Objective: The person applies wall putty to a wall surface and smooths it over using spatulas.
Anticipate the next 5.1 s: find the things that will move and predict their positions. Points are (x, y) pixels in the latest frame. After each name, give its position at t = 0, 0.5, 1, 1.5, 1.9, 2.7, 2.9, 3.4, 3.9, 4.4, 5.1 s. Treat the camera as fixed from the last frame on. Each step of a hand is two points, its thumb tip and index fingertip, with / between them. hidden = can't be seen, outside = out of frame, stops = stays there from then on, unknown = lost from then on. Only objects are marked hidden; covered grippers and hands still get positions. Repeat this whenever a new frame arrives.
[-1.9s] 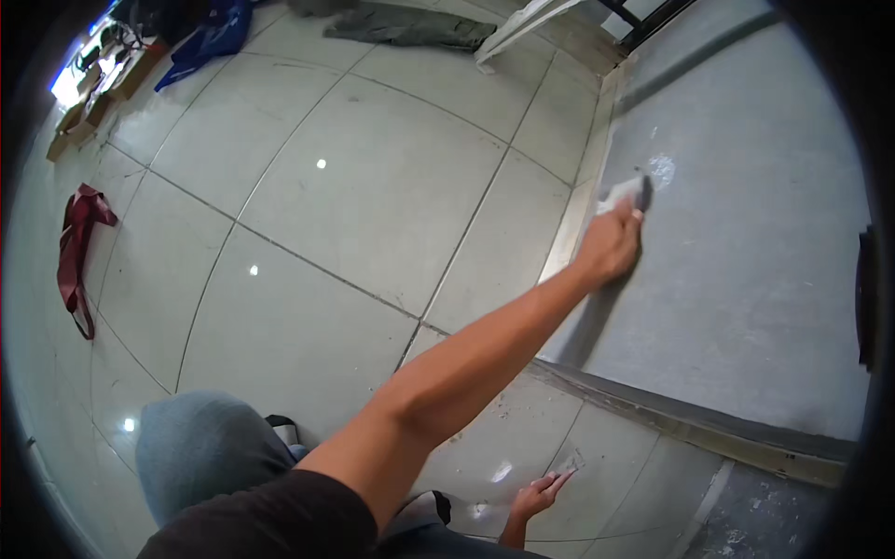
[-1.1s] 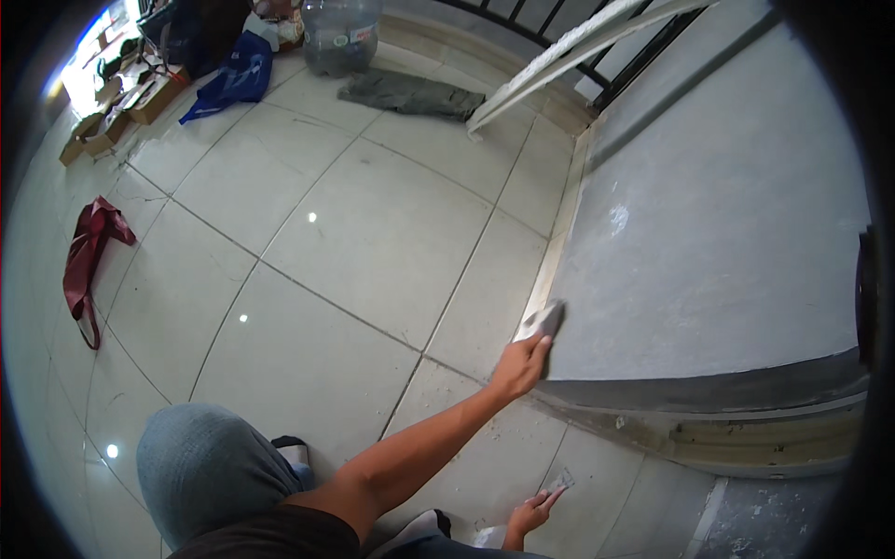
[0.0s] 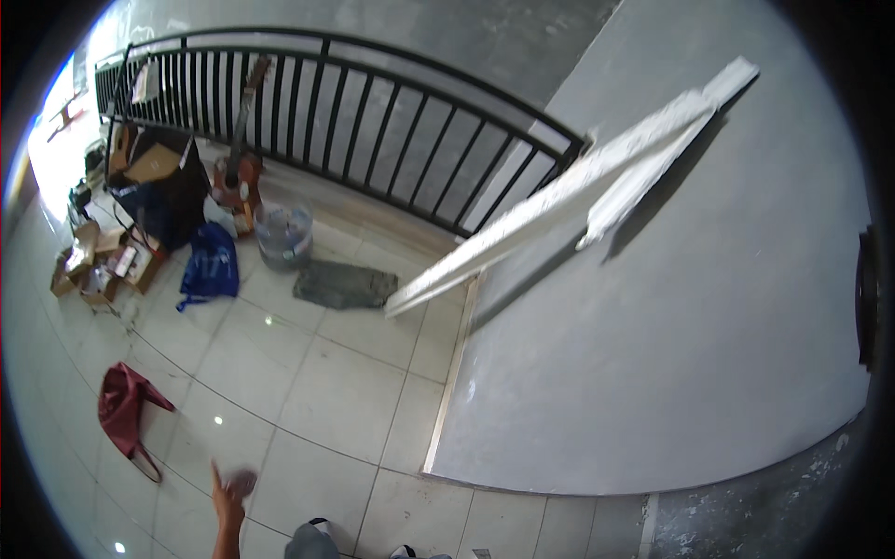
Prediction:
white and brown sandpaper piece: (240, 484) (176, 502) (240, 297) (314, 170) (556, 129) (632, 202) (619, 270) (604, 558) hidden hidden hidden
metal putty knife: (481, 553) (497, 519) (629, 354) (713, 185) (712, 178) (726, 312) (646, 421) hidden hidden hidden hidden
bundle of white plaster moldings: (594, 182) (594, 182) (594, 182) (662, 228) (666, 234) (638, 384) (573, 479) outside hidden hidden hidden
left hand: (237, 487)/(211, 461) (170, 497)/(171, 489) (217, 300)/(222, 291) (312, 173)/(317, 171) (557, 141)/(560, 140) (607, 207)/(634, 217) (576, 290)/(612, 300) outside unknown
right hand: outside/(500, 553) (488, 538)/(493, 538) (608, 348)/(600, 354) (686, 166)/(699, 188) (686, 169)/(690, 194) (657, 264)/(690, 308) (601, 337)/(638, 402) outside unknown

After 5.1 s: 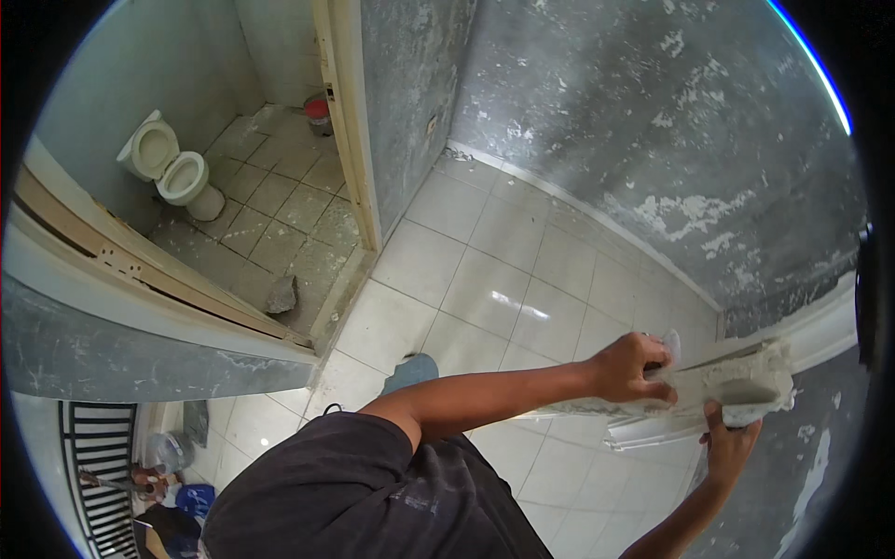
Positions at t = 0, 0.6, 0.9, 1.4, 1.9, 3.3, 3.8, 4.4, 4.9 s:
white and brown sandpaper piece: (667, 349) (572, 112) (533, 59) (494, 42) (476, 32) (425, 376) (426, 430) (454, 492) (460, 515)
metal putty knife: (741, 412) (656, 126) (598, 60) (535, 27) (502, 9) (537, 209) (462, 215) (359, 289) (336, 278)
bundle of white plaster moldings: (706, 387) (645, 180) (591, 100) (502, 70) (462, 62) (487, 79) stops
left hand: (669, 406)/(661, 375) (597, 137)/(580, 127) (559, 77)/(544, 73) (516, 47)/(501, 49) (492, 29)/(479, 37) (418, 379)/(413, 378) (424, 442)/(407, 465) (458, 504)/(464, 522) (459, 529)/(483, 530)
right hand: (711, 402)/(742, 394) (626, 131)/(635, 120) (577, 68)/(580, 58) (526, 35)/(524, 30) (499, 17)/(502, 21) (536, 223)/(539, 224) (473, 225)/(478, 221) (372, 289)/(376, 281) (347, 282)/(355, 277)

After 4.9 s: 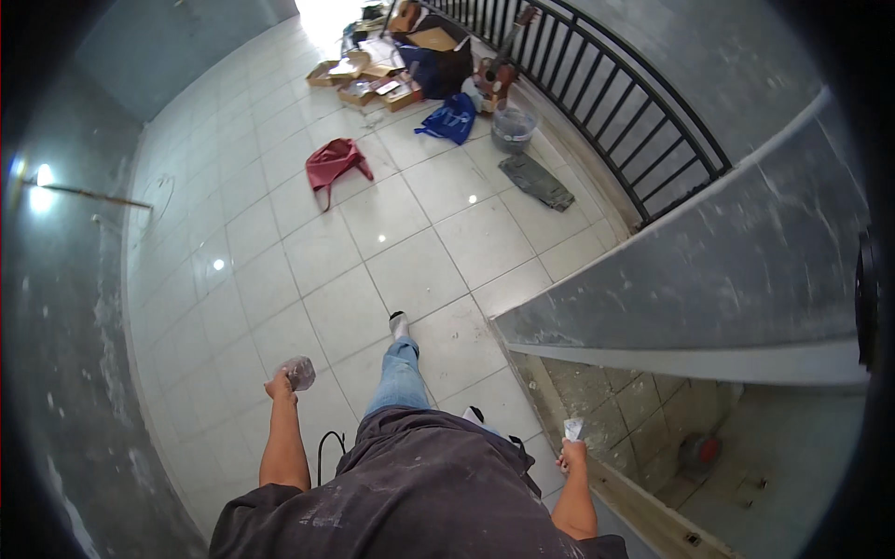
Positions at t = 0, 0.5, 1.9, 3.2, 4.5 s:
white and brown sandpaper piece: (296, 373) (386, 191) (678, 141) hidden (815, 164)
metal putty knife: (572, 430) (501, 421) (641, 270) (668, 236) (725, 231)
left hand: (284, 366)/(270, 376) (377, 181)/(386, 183) (680, 139)/(678, 156) unknown
right hand: (562, 438)/(561, 447) (493, 428)/(484, 438) (607, 264)/(646, 274) (642, 217)/(666, 242) (702, 223)/(728, 228)

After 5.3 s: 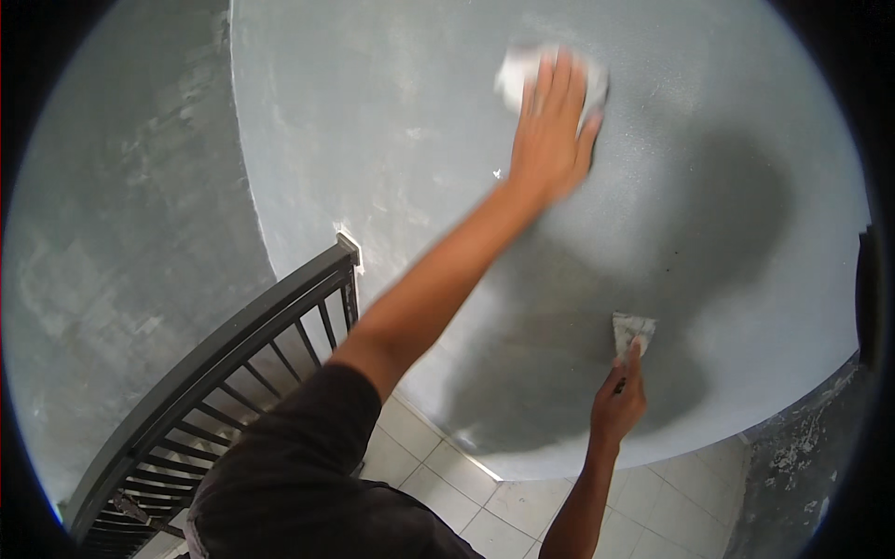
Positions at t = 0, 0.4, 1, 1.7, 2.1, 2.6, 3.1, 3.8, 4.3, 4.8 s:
white and brown sandpaper piece: (550, 82) (496, 232) (459, 218) (373, 57) (405, 219) (388, 234) (424, 205) (508, 114) (493, 138) outside
metal putty knife: (631, 340) (618, 349) (595, 330) (577, 328) (581, 328) (584, 326) (586, 337) (671, 171) (660, 168) (731, 20)
left hand: (594, 132)/(577, 80) (527, 262)/(512, 221) (487, 240)/(473, 198) (422, 90)/(397, 64) (430, 219)/(405, 196) (411, 227)/(386, 216) (456, 218)/(435, 182) (535, 156)/(537, 104) (530, 178)/(528, 132) (688, 25)/outside
right hand: (619, 365)/(636, 342) (604, 370)/(620, 352) (587, 352)/(606, 333) (565, 348)/(586, 329) (570, 348)/(589, 327) (570, 346)/(590, 329) (571, 353)/(591, 333) (664, 202)/(680, 162) (657, 195)/(679, 157) (733, 54)/(739, 33)

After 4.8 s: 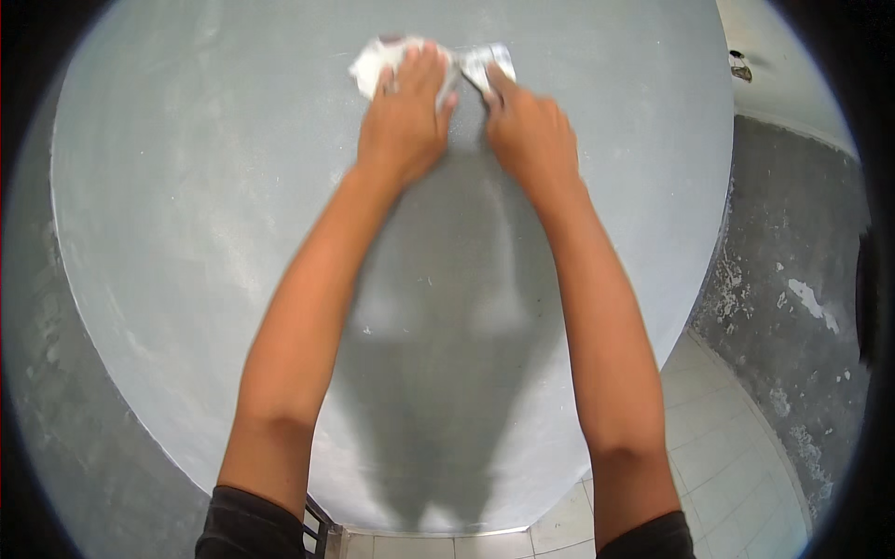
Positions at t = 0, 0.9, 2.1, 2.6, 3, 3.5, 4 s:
white and brown sandpaper piece: (403, 68) (461, 50) (522, 11) (538, 123) (559, 61) (575, 52) (583, 42)
metal putty knife: (488, 71) (552, 85) (598, 55) (624, 158) (644, 88) (645, 81) (675, 73)
left hand: (449, 105)/(443, 61) (502, 92)/(503, 49) (562, 60)/(564, 20) (560, 158)/(574, 115) (590, 93)/(590, 56) (604, 88)/(606, 54) (610, 79)/(604, 42)
right hand: (498, 107)/(498, 79) (560, 121)/(555, 92) (614, 85)/(608, 62) (629, 183)/(631, 153) (651, 106)/(648, 90) (657, 101)/(651, 85) (681, 92)/(680, 77)

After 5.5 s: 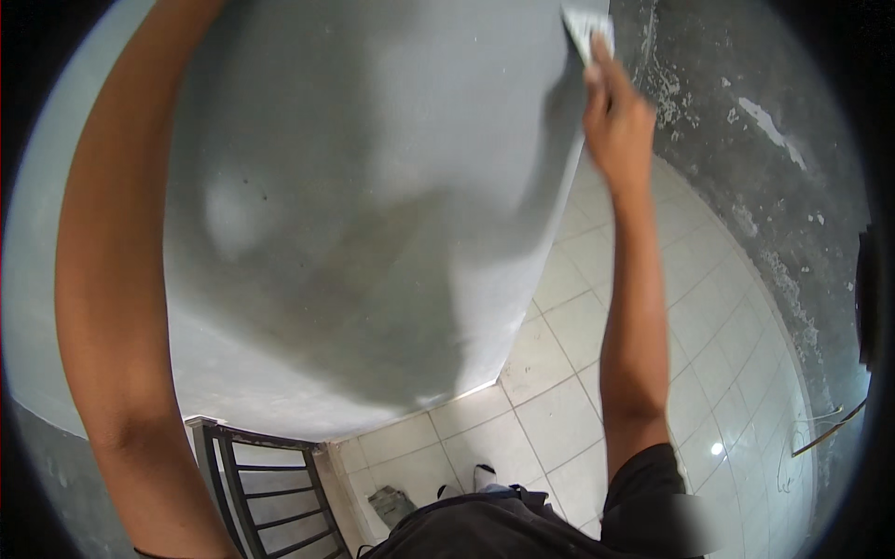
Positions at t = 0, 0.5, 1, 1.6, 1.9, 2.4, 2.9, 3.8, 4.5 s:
metal putty knife: (590, 38) (549, 210) (565, 131) hidden hidden (510, 187) (491, 224) (489, 235) (496, 186)
right hand: (591, 88)/(596, 49) (547, 234)/(559, 207) (566, 152)/(577, 115) unknown

